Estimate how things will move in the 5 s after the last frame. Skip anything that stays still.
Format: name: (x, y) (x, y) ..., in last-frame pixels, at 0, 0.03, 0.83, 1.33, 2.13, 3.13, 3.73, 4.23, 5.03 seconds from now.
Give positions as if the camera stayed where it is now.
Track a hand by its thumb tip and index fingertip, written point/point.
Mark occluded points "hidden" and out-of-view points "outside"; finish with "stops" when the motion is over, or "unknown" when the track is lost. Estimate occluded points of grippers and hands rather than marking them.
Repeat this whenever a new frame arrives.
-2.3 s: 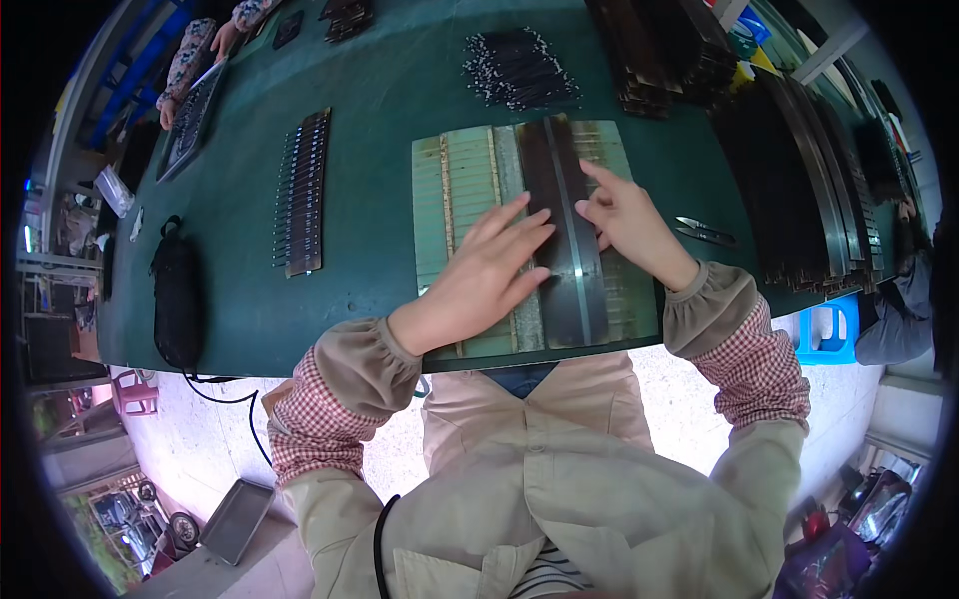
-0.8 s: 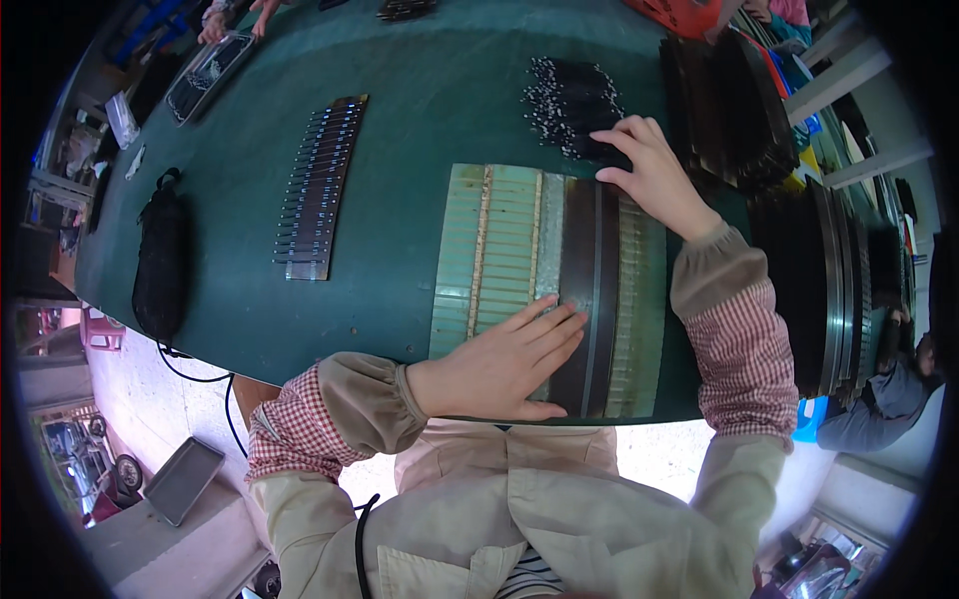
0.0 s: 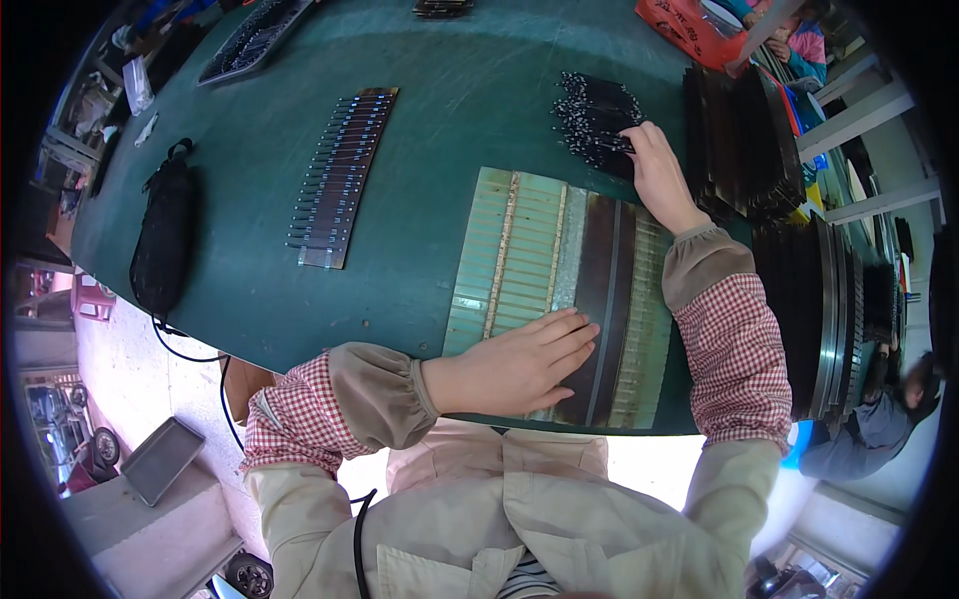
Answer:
bundle of black metal-tipped cords: (611, 154) (612, 153) (727, 269) (640, 322) (614, 393) (594, 390) (673, 369) (643, 381) (609, 376)
left hand: (563, 392)/(592, 342) (563, 392)/(592, 343) (560, 364)/(588, 341) (588, 316)/(583, 312) (503, 396)/(517, 383) (510, 417)/(538, 389) (541, 416)/(571, 367) (552, 413)/(571, 370) (511, 387)/(521, 376)
right hand: (633, 152)/(626, 136) (634, 152)/(628, 135) (719, 252)/(710, 248) (614, 322)/(600, 319) (598, 402)/(601, 385) (592, 391)/(600, 381) (647, 365)/(646, 360) (614, 386)/(609, 375) (594, 384)/(599, 367)

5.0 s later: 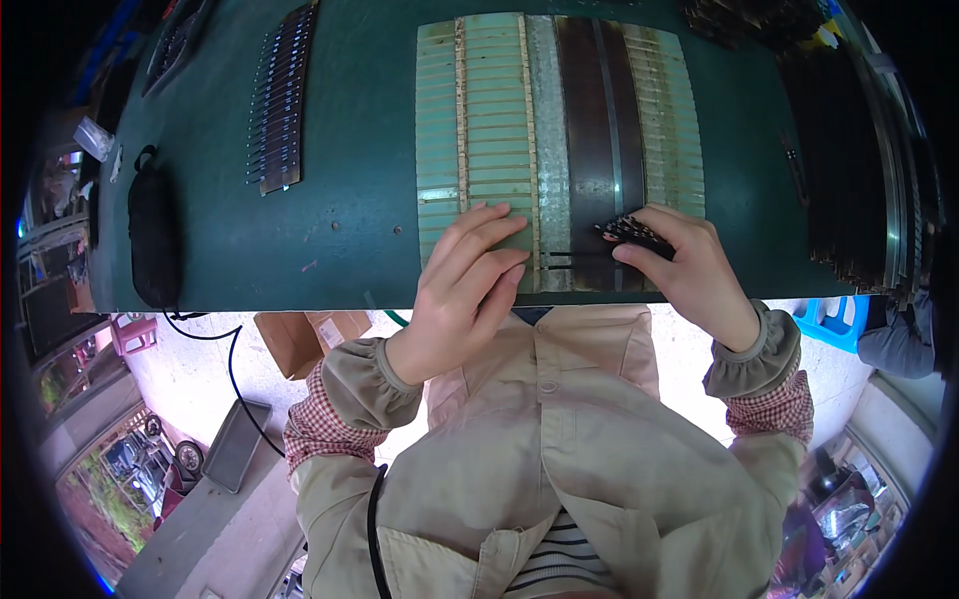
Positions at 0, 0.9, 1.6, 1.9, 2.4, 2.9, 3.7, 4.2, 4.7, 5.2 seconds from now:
bundle of black metal-tipped cords: (637, 237) (627, 236) (662, 214) (664, 218) (642, 222) (659, 200) (657, 208) (632, 206) (676, 179) (652, 193)
left hand: (514, 270)/(523, 254) (572, 261)/(574, 255) (551, 262)/(543, 262) (516, 244)/(524, 239) (538, 268)/(552, 240) (559, 248)/(565, 216) (526, 233)/(529, 226) (527, 249)/(536, 224) (553, 252)/(564, 213) (557, 227)/(554, 217)
right hand: (621, 251)/(625, 229) (612, 262)/(599, 243) (635, 231)/(629, 211) (634, 234)/(630, 215) (624, 235)/(629, 211) (644, 223)/(633, 210) (624, 225)/(622, 214) (613, 220)/(620, 205) (647, 205)/(643, 189) (626, 219)/(623, 208)

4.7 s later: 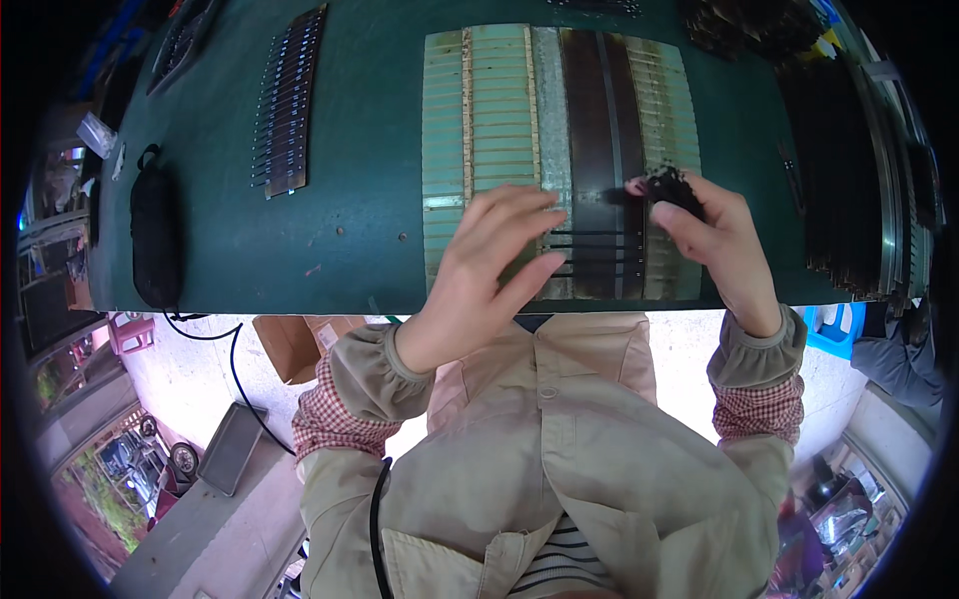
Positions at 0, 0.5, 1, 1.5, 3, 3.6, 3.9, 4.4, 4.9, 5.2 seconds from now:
bundle of black metal-tipped cords: (671, 192) (647, 205) (643, 202) (633, 213) (638, 188) (631, 188) (631, 189) (657, 173) (637, 174) (629, 182)
left hand: (550, 263)/(561, 225) (555, 238)/(552, 229) (511, 233)/(521, 217) (540, 259)/(564, 222) (530, 234)/(544, 206) (575, 223)/(570, 205) (569, 216)/(557, 213) (535, 201)/(534, 192) (522, 214)/(533, 190) (540, 235)/(560, 197)
right hand: (643, 217)/(639, 201) (622, 231)/(619, 219) (624, 220)/(625, 200) (625, 218)/(634, 201) (619, 208)/(624, 189) (618, 210)/(604, 203) (608, 220)/(600, 210) (633, 193)/(629, 181) (621, 188)/(626, 172) (624, 188)/(632, 168)

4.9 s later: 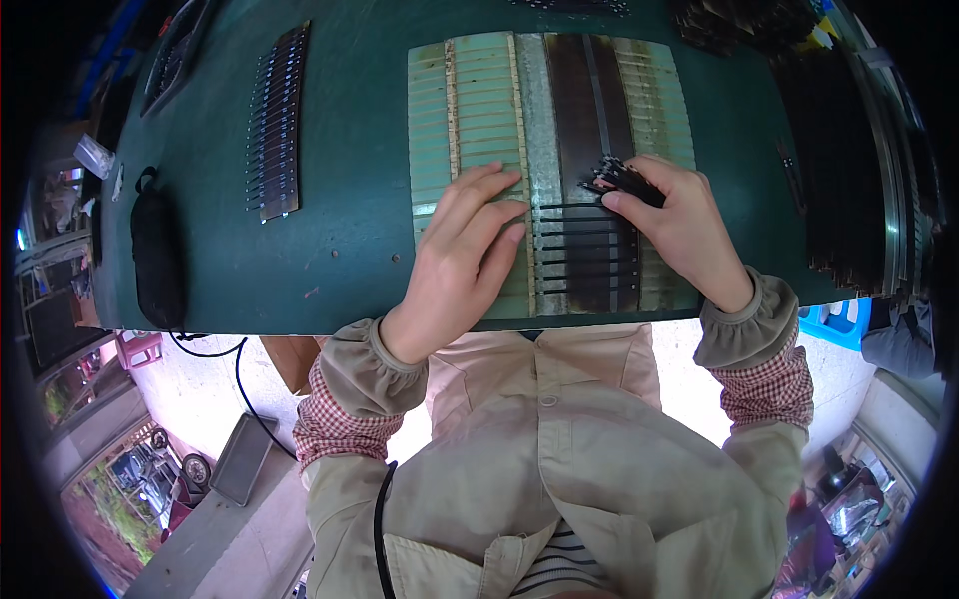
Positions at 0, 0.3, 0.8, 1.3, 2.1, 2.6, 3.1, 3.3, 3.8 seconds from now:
bundle of black metal-tipped cords: (629, 183) (621, 191) (644, 168) (640, 165) (661, 167) (639, 160) (648, 152) (643, 151) (684, 132)
black metal-tipped cord: hidden hidden hidden hidden hidden (596, 204) (592, 180) (590, 177) (598, 180)
left hand: (513, 229)/(523, 204) (533, 248)/(551, 209) (547, 221)/(543, 201) (508, 216)/(516, 197) (527, 230)/(547, 188) (555, 208)/(553, 204) (512, 199)/(522, 178) (522, 208)/(536, 178) (537, 206)/(553, 163)
right hand: (613, 197)/(618, 181) (616, 197)/(624, 176) (616, 200)/(612, 183) (620, 186)/(620, 170) (636, 176)/(647, 161) (618, 192)/(616, 181) (631, 173)/(631, 156) (625, 171)/(625, 154) (664, 161)/(654, 146)

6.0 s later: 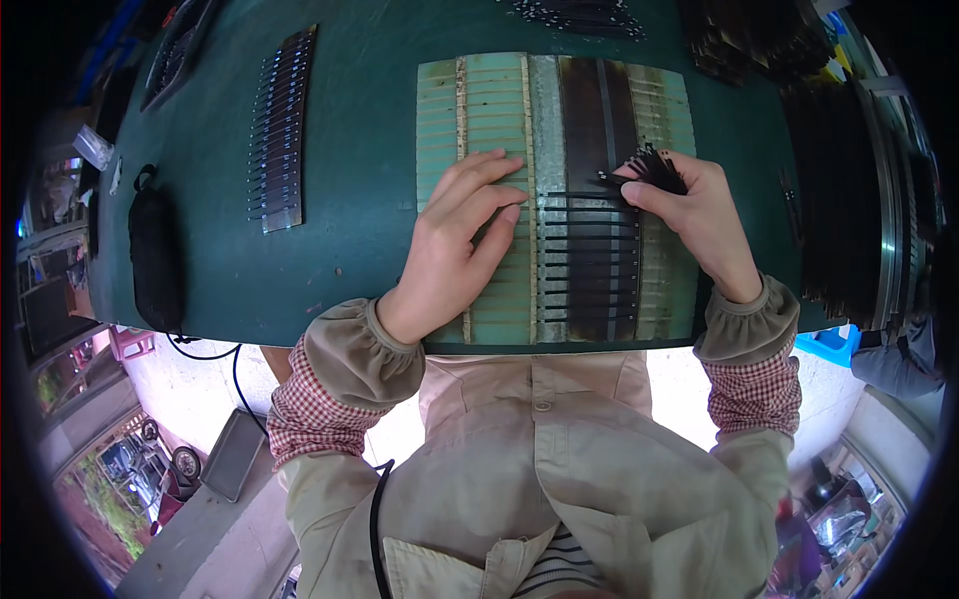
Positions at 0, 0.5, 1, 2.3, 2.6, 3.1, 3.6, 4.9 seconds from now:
bundle of black metal-tipped cords: (653, 171) (648, 171) (630, 181) (632, 159) (625, 160) (666, 152) (652, 149) (642, 154)
black metal-tipped cord: hidden hidden hidden (589, 181) (587, 180) (610, 186) stops
left hand: (508, 212)/(520, 197) (508, 211)/(519, 198) (529, 230)/(550, 199) (513, 197)/(524, 180) (516, 203)/(534, 178) (544, 199)/(558, 165) (521, 179)/(525, 164) (592, 179)/(589, 172)
right hand: (624, 186)/(619, 177) (624, 187)/(619, 174) (616, 184)/(627, 167) (611, 174)/(613, 162) (606, 174)/(611, 162) (638, 167)/(639, 160) (626, 164)/(626, 157) (619, 179)/(620, 178)

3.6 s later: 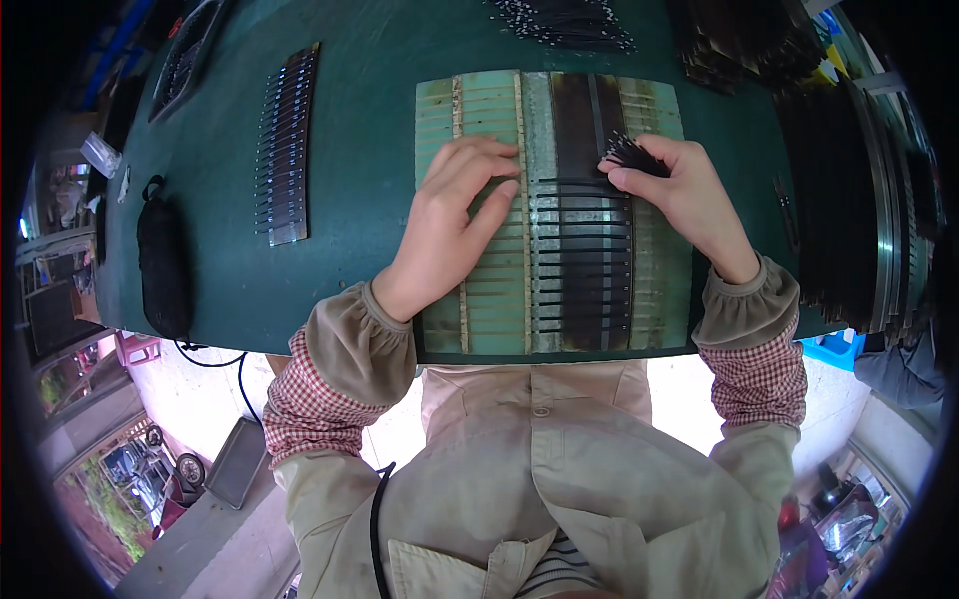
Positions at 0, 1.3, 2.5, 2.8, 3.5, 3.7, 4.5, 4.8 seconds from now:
bundle of black metal-tipped cords: (637, 157) (623, 163) (641, 143) (637, 149) (637, 147) (642, 142) (634, 132) (629, 131)
black metal-tipped cord: hidden hidden hidden hidden (591, 177) (597, 172) (587, 156) (587, 156)
left hand: (509, 191)/(513, 177) (576, 189)/(573, 182) (513, 190)/(519, 170) (536, 206)/(548, 171) (568, 159)/(566, 165) (564, 164)/(560, 165) (513, 161)/(520, 149) (513, 164)/(529, 146)
right hand: (610, 174)/(612, 167) (601, 188)/(603, 187) (618, 165)/(619, 157) (614, 166)/(621, 155) (611, 169)/(618, 168) (613, 165)/(612, 163) (607, 145)/(609, 137) (604, 147)/(609, 136)

